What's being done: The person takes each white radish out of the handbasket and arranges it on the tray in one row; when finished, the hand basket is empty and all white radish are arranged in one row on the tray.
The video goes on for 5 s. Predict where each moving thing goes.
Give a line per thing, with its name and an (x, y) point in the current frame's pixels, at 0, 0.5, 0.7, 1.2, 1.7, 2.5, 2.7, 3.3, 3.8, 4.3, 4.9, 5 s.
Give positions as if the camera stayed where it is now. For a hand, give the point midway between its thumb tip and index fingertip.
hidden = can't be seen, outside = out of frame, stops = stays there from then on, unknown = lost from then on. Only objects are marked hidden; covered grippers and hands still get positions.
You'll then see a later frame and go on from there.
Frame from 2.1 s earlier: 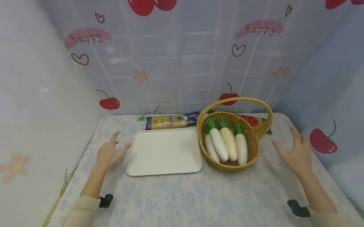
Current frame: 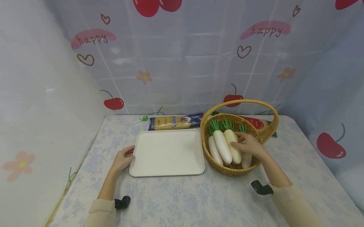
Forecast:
cream-colored radish with green leaves: (233, 144) (233, 144) (233, 144) (233, 145) (234, 144) (233, 151) (227, 158) (205, 171) (186, 165) (171, 154) (157, 150) (155, 150)
right hand: (234, 137) (233, 138) (233, 138) (232, 138) (234, 137) (234, 143) (228, 150) (206, 163) (187, 160) (173, 149) (159, 148) (158, 148)

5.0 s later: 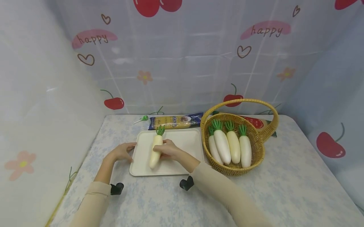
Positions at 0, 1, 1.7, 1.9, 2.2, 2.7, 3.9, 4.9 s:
cream-colored radish with green leaves: (156, 150) (146, 151) (144, 154) stops
right hand: (158, 147) (148, 148) (147, 149) (148, 149) (153, 146) (171, 146) (222, 130) (220, 135)

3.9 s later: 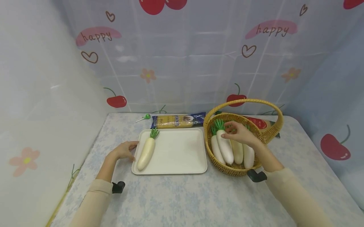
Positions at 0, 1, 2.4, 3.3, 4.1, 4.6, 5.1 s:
white radish with green leaves: (225, 146) (226, 146) (232, 143) (235, 157) (217, 174) (202, 171) (186, 164)
right hand: (225, 130) (223, 135) (230, 131) (234, 144) (215, 160) (201, 157) (185, 152)

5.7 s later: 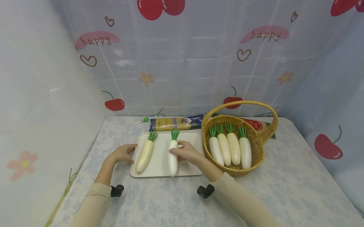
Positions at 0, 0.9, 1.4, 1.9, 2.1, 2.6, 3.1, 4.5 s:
white radish with green leaves: (173, 156) (162, 153) (161, 153) (159, 154) stops
right hand: (174, 148) (164, 144) (163, 143) (163, 146) (162, 146) (164, 147) (172, 152) (224, 141)

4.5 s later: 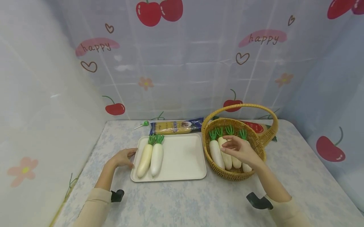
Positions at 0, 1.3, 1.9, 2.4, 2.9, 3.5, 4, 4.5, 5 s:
white radish with green leaves: (246, 158) (246, 158) (246, 158) (246, 155) (247, 154) (244, 151) (243, 150) (240, 150) (237, 149)
right hand: (224, 143) (244, 137) (244, 142) (246, 142) (247, 142) (244, 141) (244, 141) (241, 139) (239, 138)

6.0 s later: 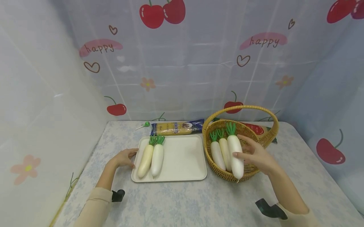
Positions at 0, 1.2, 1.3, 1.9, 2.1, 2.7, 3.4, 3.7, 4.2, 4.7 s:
white radish with green leaves: (236, 155) (225, 172) (225, 173) (213, 178) (208, 177) (199, 173) (188, 165) (185, 162) (180, 160) (176, 157)
right hand: (237, 144) (226, 160) (225, 160) (213, 165) (208, 165) (200, 161) (189, 154) (186, 152) (182, 150) (178, 149)

